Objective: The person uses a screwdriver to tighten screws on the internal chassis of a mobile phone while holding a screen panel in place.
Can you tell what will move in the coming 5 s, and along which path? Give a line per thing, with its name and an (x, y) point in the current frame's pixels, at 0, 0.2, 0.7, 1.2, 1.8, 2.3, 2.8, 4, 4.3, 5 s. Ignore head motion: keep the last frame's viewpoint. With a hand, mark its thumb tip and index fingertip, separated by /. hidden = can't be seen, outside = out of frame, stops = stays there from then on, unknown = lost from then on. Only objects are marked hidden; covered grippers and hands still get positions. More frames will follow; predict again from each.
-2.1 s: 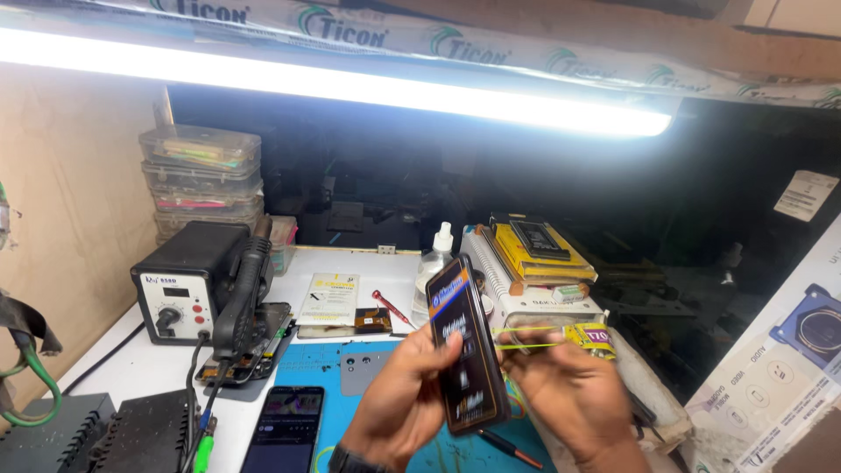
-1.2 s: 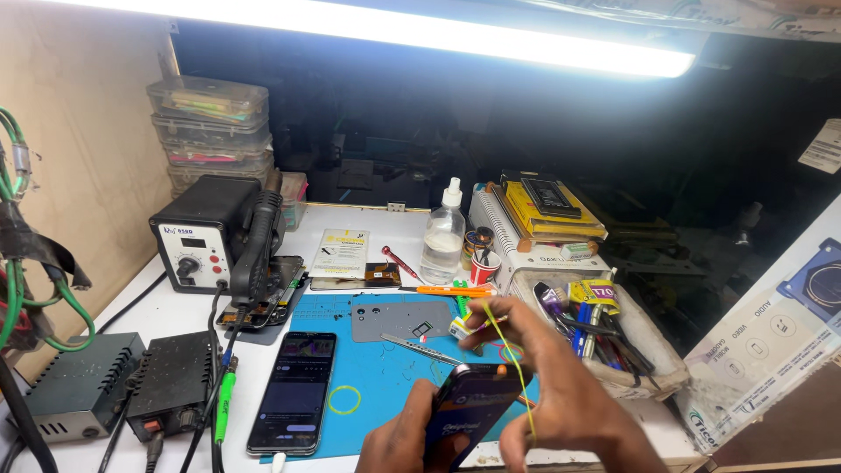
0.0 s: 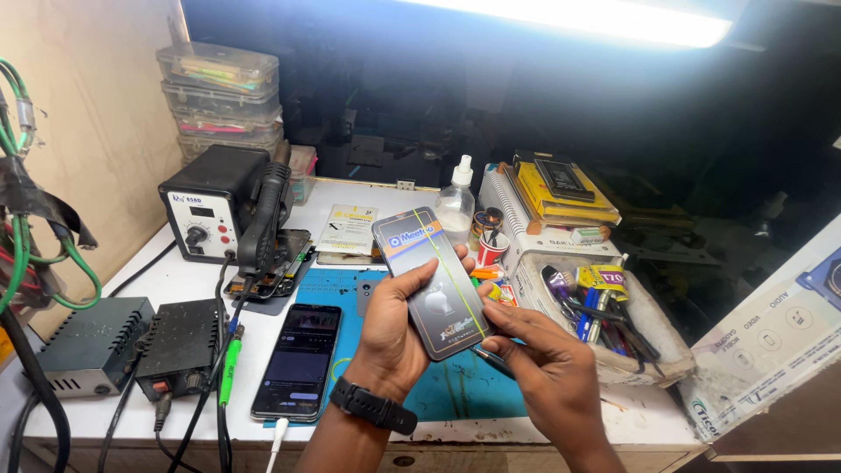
black smartphone with open back: (431, 282) (424, 277) (438, 244) (390, 220) (463, 250) (473, 300) (470, 317) (512, 321) (514, 315) (440, 304)
yellow-green rubber band: (449, 273) (443, 269) (453, 240) (408, 234) (479, 257) (496, 291) (490, 305) (527, 306) (527, 303) (449, 302)
left hand: (425, 256)/(457, 246) (420, 241)/(446, 246) (424, 208)/(456, 217) (349, 196)/(405, 180) (466, 231)/(493, 222) (488, 325)/(494, 312) (476, 348)/(493, 273) (518, 353)/(516, 274) (528, 344)/(509, 275) (365, 265)/(462, 275)
right hand: (490, 343)/(486, 307) (481, 337)/(475, 309) (494, 285)/(474, 264) (655, 396)/(582, 389) (619, 289)/(488, 304) (539, 259)/(477, 315) (517, 289)/(494, 295) (634, 238)/(534, 301) (607, 254)/(532, 271) (513, 423)/(512, 386)

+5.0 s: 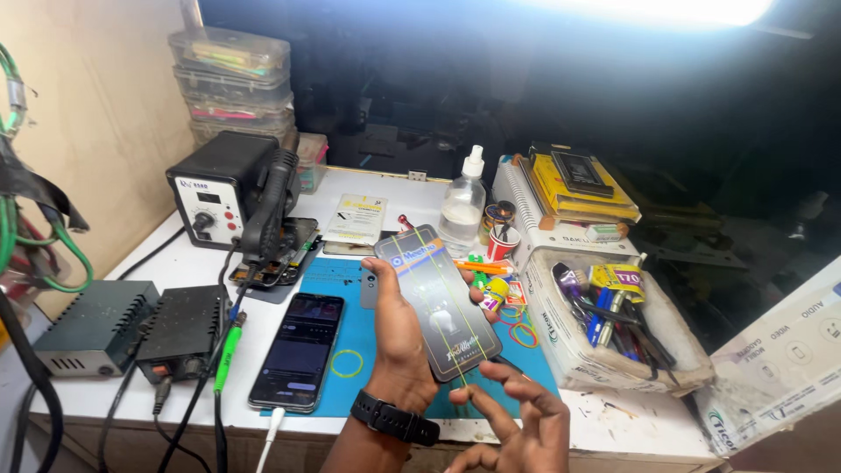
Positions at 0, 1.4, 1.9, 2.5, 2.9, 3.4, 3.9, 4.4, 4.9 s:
black smartphone with open back: (438, 302) (415, 289) (432, 293) (392, 264) (391, 213) (357, 217) (346, 215) (349, 218) (353, 221)
yellow-green rubber band: (449, 300) (425, 285) (445, 290) (402, 274) (394, 219) (362, 223) (351, 221) (354, 223) (357, 225)
left hand: (362, 259)/(462, 273) (336, 253)/(424, 247) (355, 257)/(456, 259) (365, 215)/(393, 228) (338, 178)/(374, 182) (291, 205)/(350, 181) (276, 205)/(336, 172) (280, 211)/(335, 176) (286, 211)/(342, 178)
right hand: (511, 429)/(512, 389) (457, 413)/(473, 365) (482, 362)/(473, 338) (505, 346)/(514, 329) (486, 304)/(488, 294) (397, 230)/(407, 232) (403, 258)/(405, 246) (422, 251)/(422, 249) (409, 254)/(416, 254)

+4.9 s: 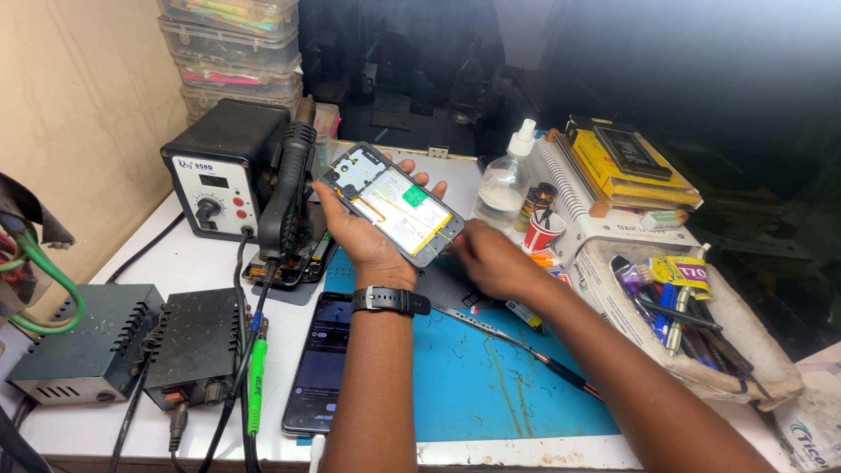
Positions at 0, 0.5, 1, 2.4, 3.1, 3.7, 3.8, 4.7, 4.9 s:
black smartphone with open back: (392, 205) (434, 226) (438, 230) stops
yellow-green rubber band: (397, 210) (440, 231) (444, 236) stops
red precision screwdriver: (499, 216) (527, 204) (506, 238) (527, 210) (545, 204) (535, 208) stops
left hand: (311, 194)/(378, 152) (369, 203)/(430, 187) (378, 201)/(433, 193) (394, 200)/(453, 194) (385, 206)/(443, 195) (384, 207)/(436, 195) (385, 207)/(439, 194) (384, 206)/(445, 196) (385, 206)/(446, 195)
right hand: (453, 245)/(459, 243) (513, 212)/(507, 234) (486, 257)/(482, 244) (521, 209)/(494, 224) (532, 199)/(571, 164) (518, 209)/(558, 170) (518, 209)/(556, 170) (524, 206)/(565, 169) (524, 207)/(565, 170)

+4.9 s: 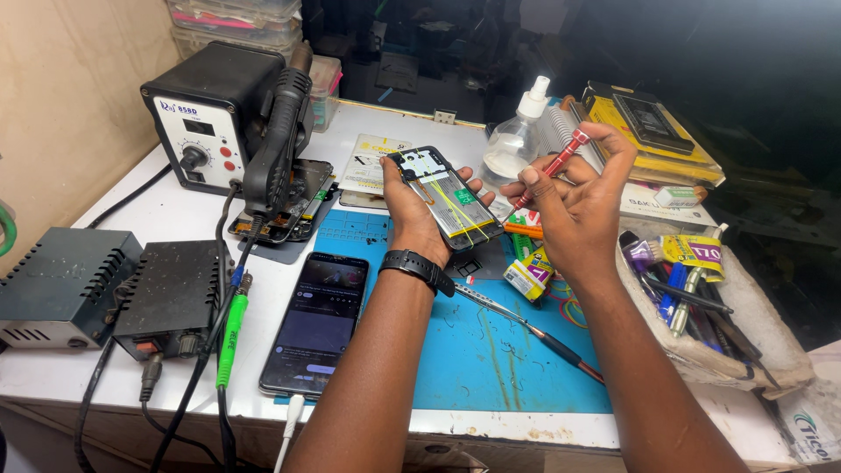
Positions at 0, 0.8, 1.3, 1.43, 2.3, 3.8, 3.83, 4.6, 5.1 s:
black smartphone with open back: (444, 198) (447, 198) (447, 197) (446, 197) (446, 196) (439, 193) (438, 194) (440, 194) (392, 186)
yellow-green rubber band: (449, 205) (452, 204) (452, 204) (452, 204) (451, 202) (444, 200) (443, 201) (445, 201) (400, 190)
red precision screwdriver: (549, 171) (547, 171) (547, 171) (547, 171) (546, 171) (532, 178) (531, 178) (537, 181) (491, 204)
left hand: (382, 167)/(449, 160) (384, 167)/(446, 158) (385, 167)/(446, 158) (383, 167)/(445, 157) (383, 165)/(444, 157) (377, 160)/(442, 157) (377, 160)/(442, 157) (379, 158)/(442, 156) (323, 183)/(372, 153)
right hand: (532, 172)/(581, 133) (530, 172)/(579, 133) (530, 173)/(579, 133) (530, 173)/(578, 134) (530, 173)/(578, 135) (529, 173)/(566, 143) (528, 175)/(564, 144) (521, 178)/(568, 141) (487, 201)/(520, 169)

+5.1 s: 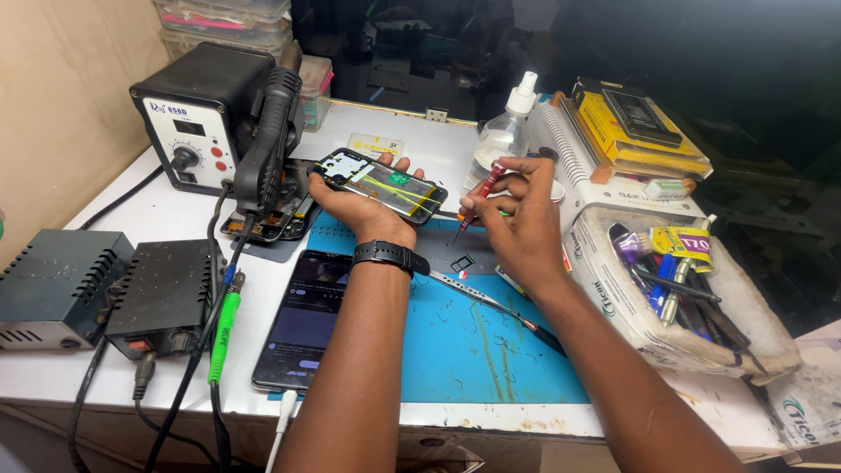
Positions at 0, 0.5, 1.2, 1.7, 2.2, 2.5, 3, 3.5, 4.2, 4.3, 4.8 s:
black smartphone with open back: (381, 184) (379, 184) (381, 183) (382, 184) (410, 187) stops
yellow-green rubber band: (389, 188) (387, 188) (389, 187) (390, 187) (418, 192) stops
red precision screwdriver: (478, 200) (465, 209) (470, 203) (465, 208) (507, 175) (503, 178) (497, 180) stops
left hand: (312, 183)/(361, 152) (317, 180)/(356, 155) (318, 177)/(359, 152) (319, 179)/(361, 152) (353, 168)/(396, 150) (357, 167)/(400, 153) stops
right hand: (474, 197)/(506, 164) (461, 208)/(486, 178) (468, 199)/(500, 170) (468, 204)/(493, 176) (508, 166)/(551, 145) (501, 171)/(544, 148) (495, 175)/(536, 151) stops

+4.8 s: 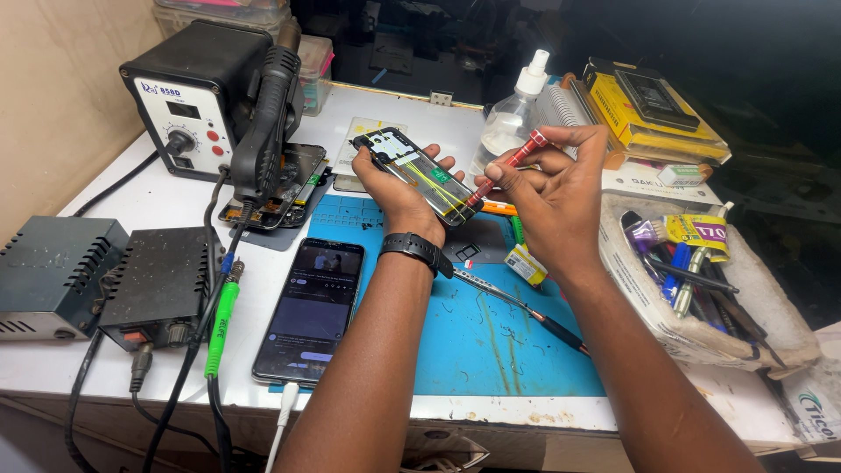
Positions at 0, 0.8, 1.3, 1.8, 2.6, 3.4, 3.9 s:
black smartphone with open back: (419, 177) (422, 180) (419, 182) (408, 184) (432, 152) (492, 147) (488, 154)
yellow-green rubber band: (427, 183) (430, 186) (427, 187) (417, 191) hidden (498, 155) (495, 162)
red precision screwdriver: (502, 169) (496, 170) (492, 169) (508, 176) (511, 170) (573, 190) (570, 191)
left hand: (361, 153)/(408, 138) (364, 154)/(411, 140) (362, 159)/(408, 144) (358, 155)/(396, 132) (361, 118)/(427, 95) (371, 319)/(272, 235) (373, 326)/(267, 241)
right hand: (500, 164)/(545, 138) (494, 170)/(532, 136) (482, 172)/(525, 136) (491, 179)/(532, 134) (482, 181)/(484, 201) (545, 162)/(542, 175) (541, 164)/(537, 181)

